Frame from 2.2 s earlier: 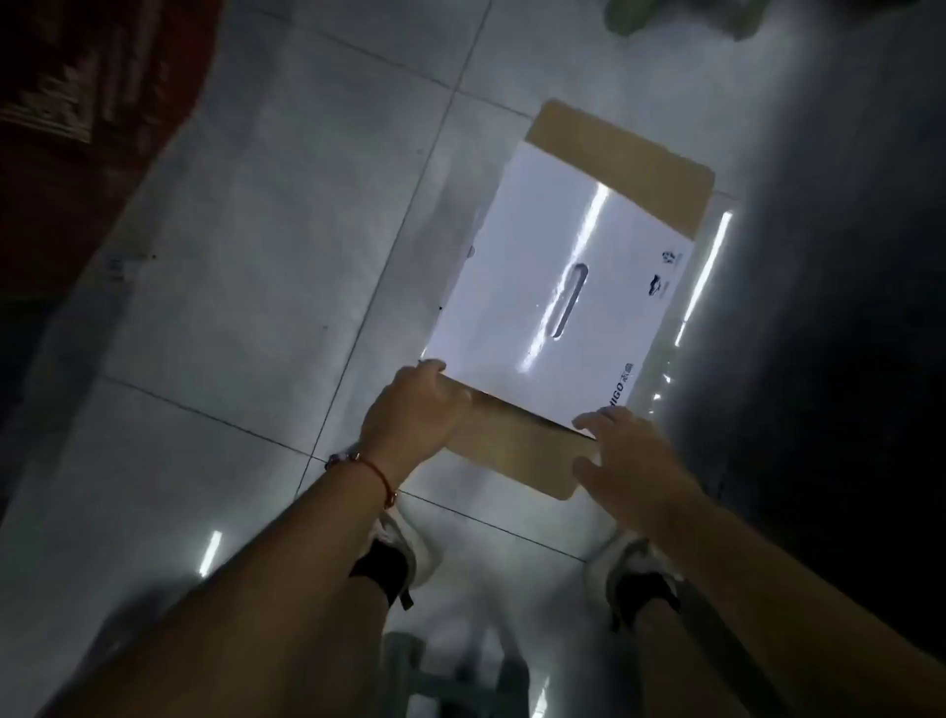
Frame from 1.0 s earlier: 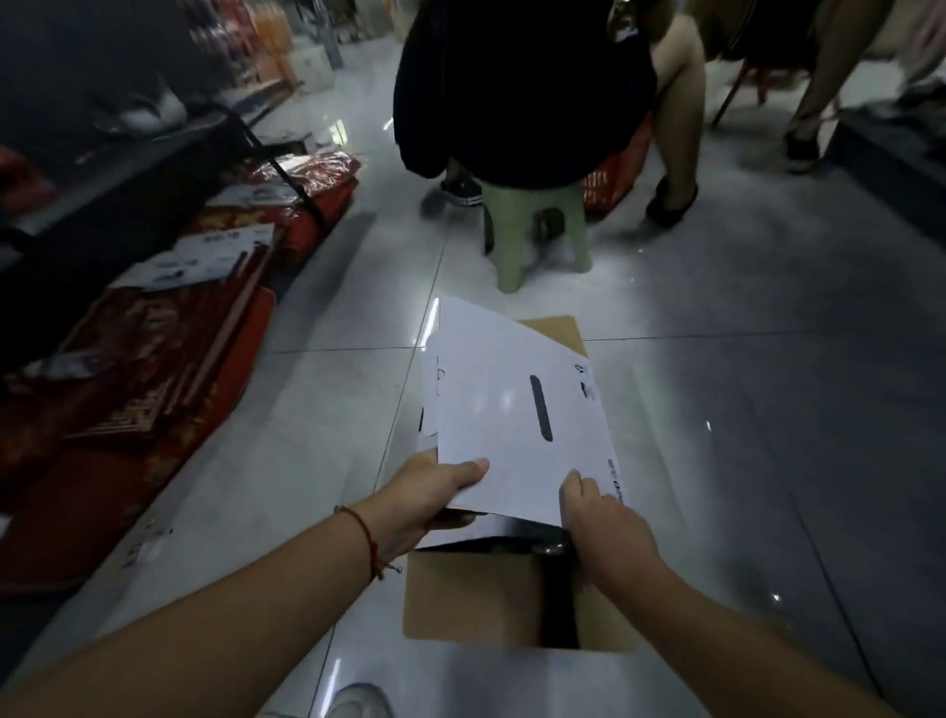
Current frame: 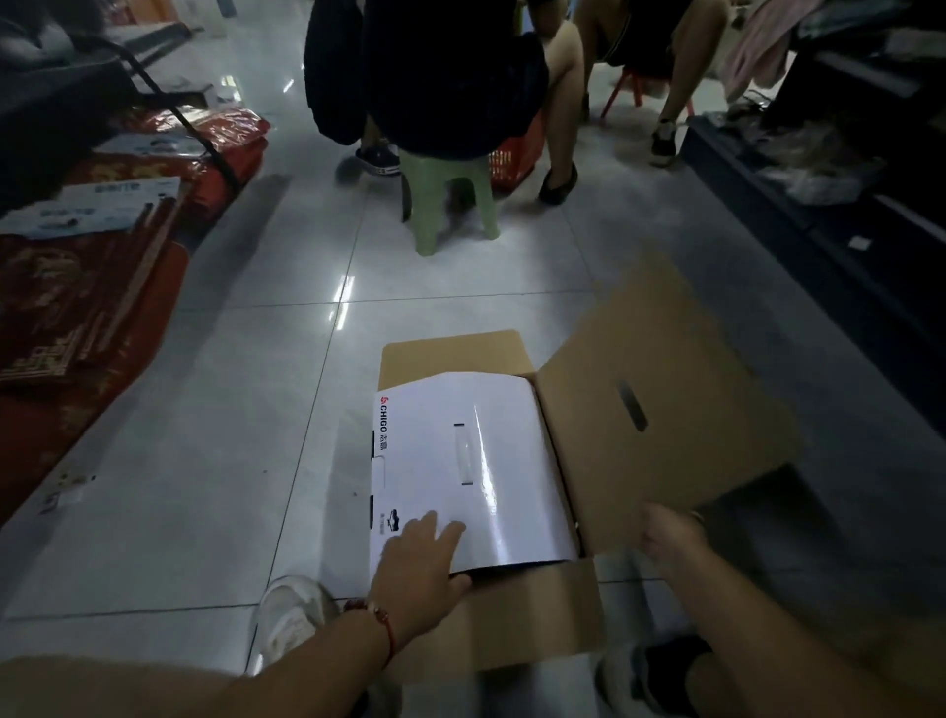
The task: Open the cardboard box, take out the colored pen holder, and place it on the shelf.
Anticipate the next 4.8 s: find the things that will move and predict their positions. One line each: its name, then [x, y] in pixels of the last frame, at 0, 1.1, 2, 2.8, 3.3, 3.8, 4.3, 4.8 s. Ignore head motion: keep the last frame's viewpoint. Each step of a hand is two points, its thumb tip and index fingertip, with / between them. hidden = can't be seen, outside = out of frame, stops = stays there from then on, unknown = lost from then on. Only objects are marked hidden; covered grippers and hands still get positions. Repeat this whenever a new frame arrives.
cardboard box with white lid: [480, 481] [500, 451] [520, 428] [523, 411] stops
clear tube of pastel pencils: hidden hidden [531, 462] [544, 444] [553, 372] hidden hidden hidden
clear tube of pastel pencils: hidden hidden [489, 454] [499, 441] [497, 409] outside hidden hidden
left hand: [471, 572]/[462, 514] [398, 506]/[397, 498] [443, 489]/[448, 512] [512, 461]/[484, 436] [509, 408]/[497, 409] outside unknown
right hand: [635, 507]/[634, 502] [607, 514]/[609, 523] [637, 480]/[637, 484] [529, 436]/[579, 434] [538, 379]/[565, 359] outside unknown

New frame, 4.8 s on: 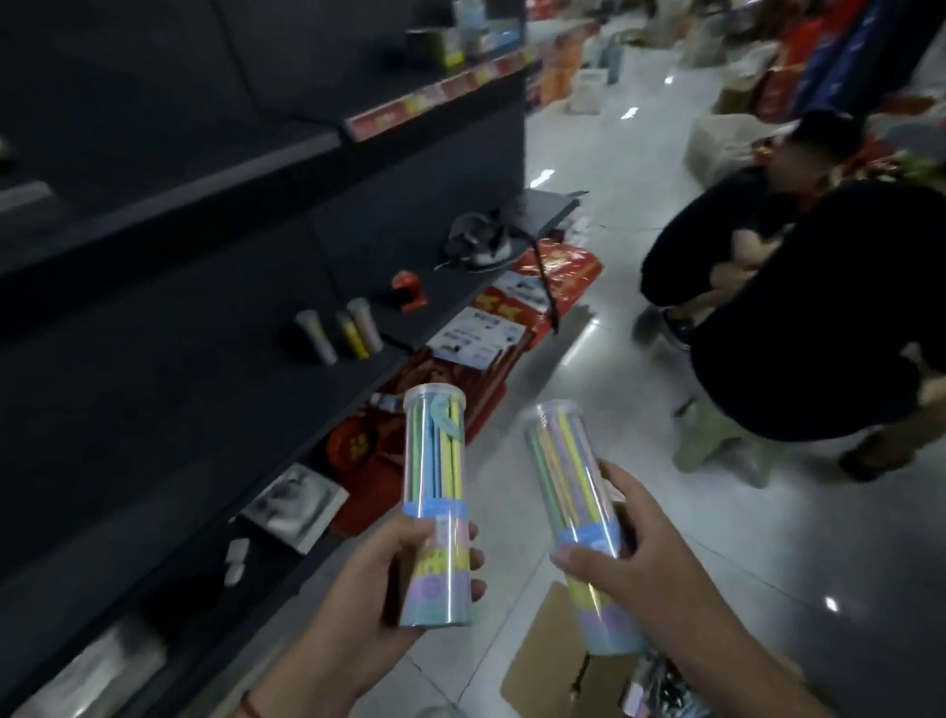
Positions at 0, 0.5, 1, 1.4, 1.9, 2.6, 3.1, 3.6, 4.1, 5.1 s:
clear tube of pastel pencils: [584, 526] [309, 315] [257, 134] [158, 76] [81, 88] [66, 83] [58, 85] stops
clear tube of pastel pencils: [436, 503] [199, 297] [121, 131] [78, 110] [66, 114] [50, 104] [36, 95] [64, 90] [80, 93] [58, 77]
left hand: [449, 542]/[466, 516] [232, 311]/[235, 293] [150, 146]/[137, 130] [96, 116]/[86, 120] [92, 123]/[74, 128] [73, 119]/[76, 123] [64, 117]/[64, 108] [77, 163]/[77, 150] [95, 182]/[106, 190] [128, 198]/[138, 202]
right hand: [550, 556]/[580, 459] [305, 343]/[336, 283] [252, 141]/[257, 146] [150, 81]/[149, 82] [79, 112]/[83, 92] [64, 92]/[88, 88] [93, 162]/[76, 126] [102, 156]/[103, 130] [114, 154]/[114, 127] [175, 176]/[163, 163]

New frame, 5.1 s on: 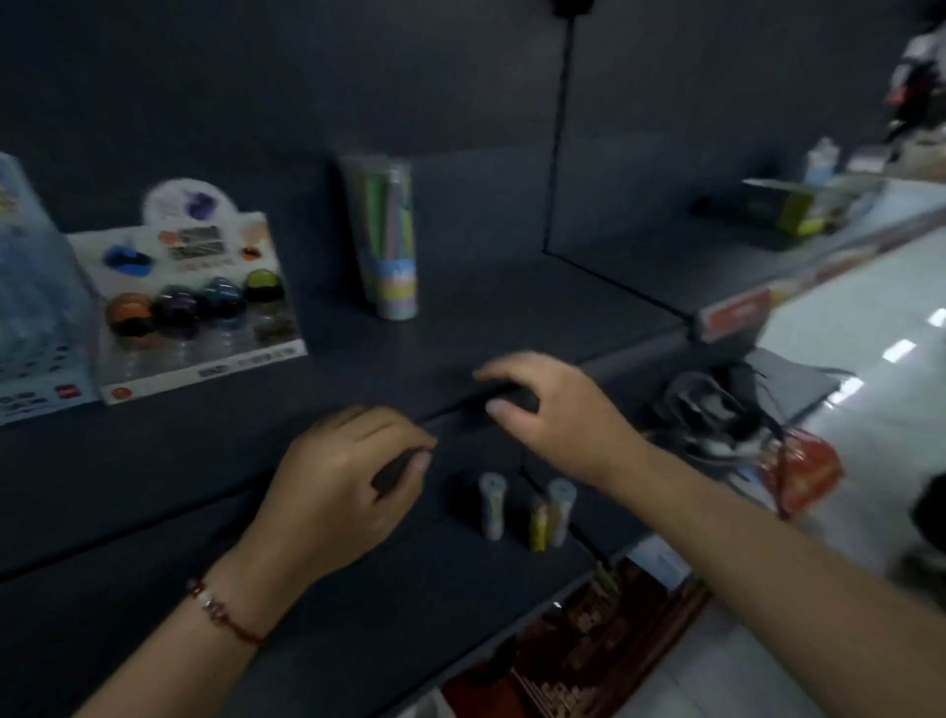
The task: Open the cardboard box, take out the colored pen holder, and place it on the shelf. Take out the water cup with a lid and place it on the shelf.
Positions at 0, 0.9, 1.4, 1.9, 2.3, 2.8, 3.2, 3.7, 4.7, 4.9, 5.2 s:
blue-capped bottle of colored pens: hidden outside outside outside outside hidden hidden hidden outside outside [663, 420]
blue-capped bottle of colored pens: hidden outside outside outside outside hidden hidden hidden outside [582, 573] [485, 406]

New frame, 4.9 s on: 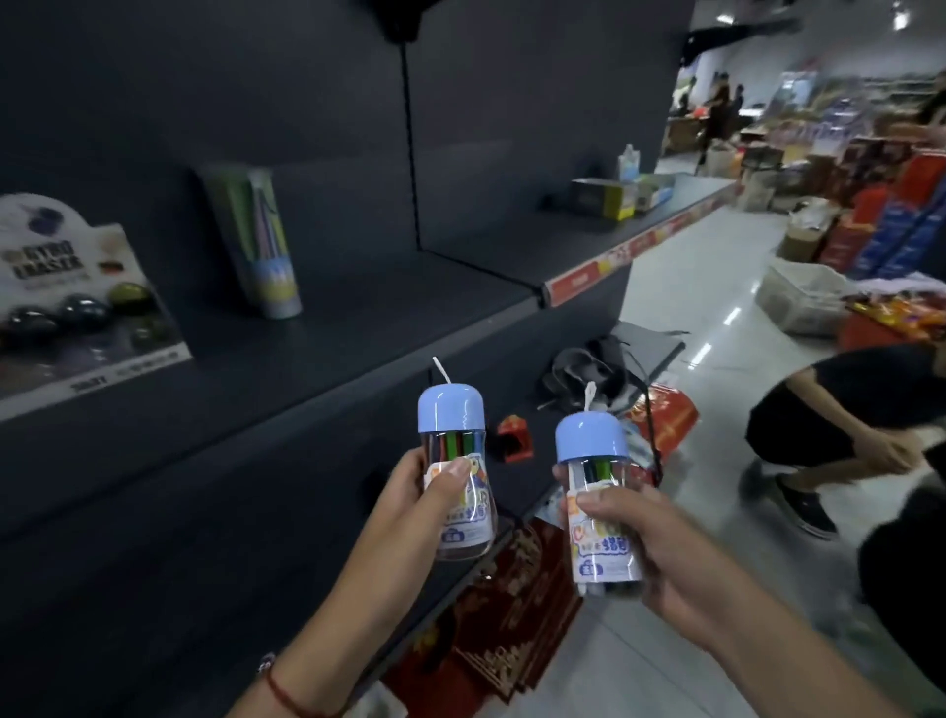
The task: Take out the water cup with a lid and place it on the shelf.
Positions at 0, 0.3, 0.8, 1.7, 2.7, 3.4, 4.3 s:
blue-capped bottle of colored pens: [599, 503] [484, 334] [358, 216] [302, 188] [302, 188] [302, 188] hidden
blue-capped bottle of colored pens: [457, 471] [369, 364] [307, 284] [296, 287] [347, 269] [311, 256] hidden
left hand: [467, 464]/[475, 460] [378, 353]/[386, 357] [313, 274]/[314, 270] [300, 277]/[304, 276] [354, 355]/[336, 341] [351, 362]/[337, 358] outside
right hand: [562, 533]/[554, 492] [474, 366]/[468, 349] [345, 249]/[341, 231] [318, 217]/[319, 213] [347, 307]/[348, 262] [315, 294]/[309, 254] outside

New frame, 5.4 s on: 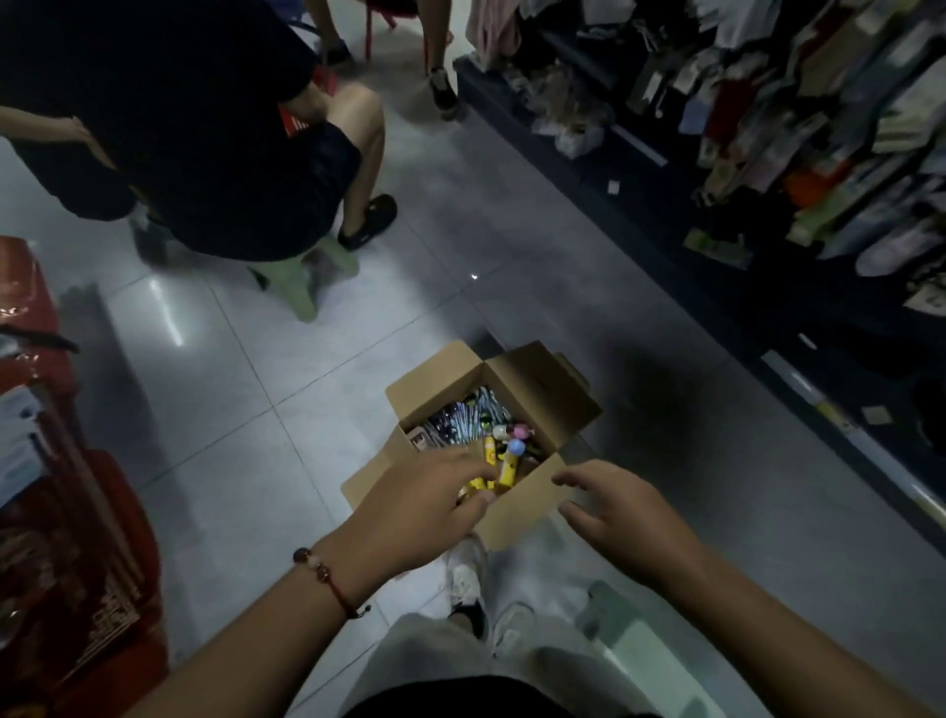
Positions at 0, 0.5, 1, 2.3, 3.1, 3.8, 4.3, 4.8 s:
blue-capped bottle of colored pens: [511, 457] [511, 457] [512, 444] [398, 324] [326, 389] outside hidden hidden
pink-capped bottle of colored pens: [513, 432] [513, 432] [506, 427] [467, 248] [469, 281] outside outside hidden
left hand: [494, 487]/[504, 468] [484, 400]/[485, 396] [512, 445]/[508, 440] [386, 290]/[414, 307] [374, 351]/[330, 358] outside unknown
right hand: [556, 505]/[547, 476] [532, 405]/[518, 396] [521, 436]/[515, 431] [516, 224]/[479, 230] [430, 240]/[402, 342] outside unknown

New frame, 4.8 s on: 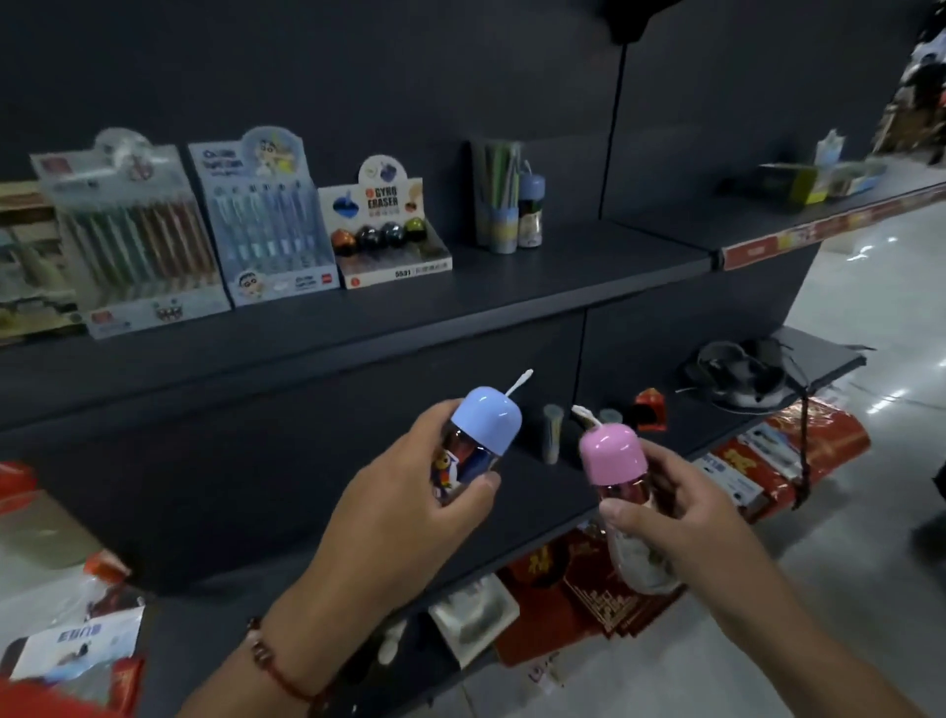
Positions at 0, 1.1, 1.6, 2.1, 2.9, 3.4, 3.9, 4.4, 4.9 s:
blue-capped bottle of colored pens: [469, 449] [494, 205] [513, 199] [511, 213] [597, 207] [576, 212] [572, 212] [569, 206] hidden
pink-capped bottle of colored pens: [628, 508] [566, 238] [542, 228] [546, 214] [542, 213] [542, 213] [542, 213] [542, 213] hidden
left hand: [497, 480]/[486, 414] [510, 235]/[503, 215] [519, 230]/[510, 202] [510, 222]/[501, 200] [566, 254]/[558, 237] [560, 265]/[554, 269] [555, 270]/[552, 268] [581, 346]/[594, 343] outside
right hand: [600, 511]/[616, 442] [551, 225]/[555, 202] [543, 221]/[544, 200] [562, 201]/[564, 182] [580, 260]/[583, 221] [568, 254]/[565, 220] [566, 252]/[565, 219] [636, 362]/[629, 329] outside

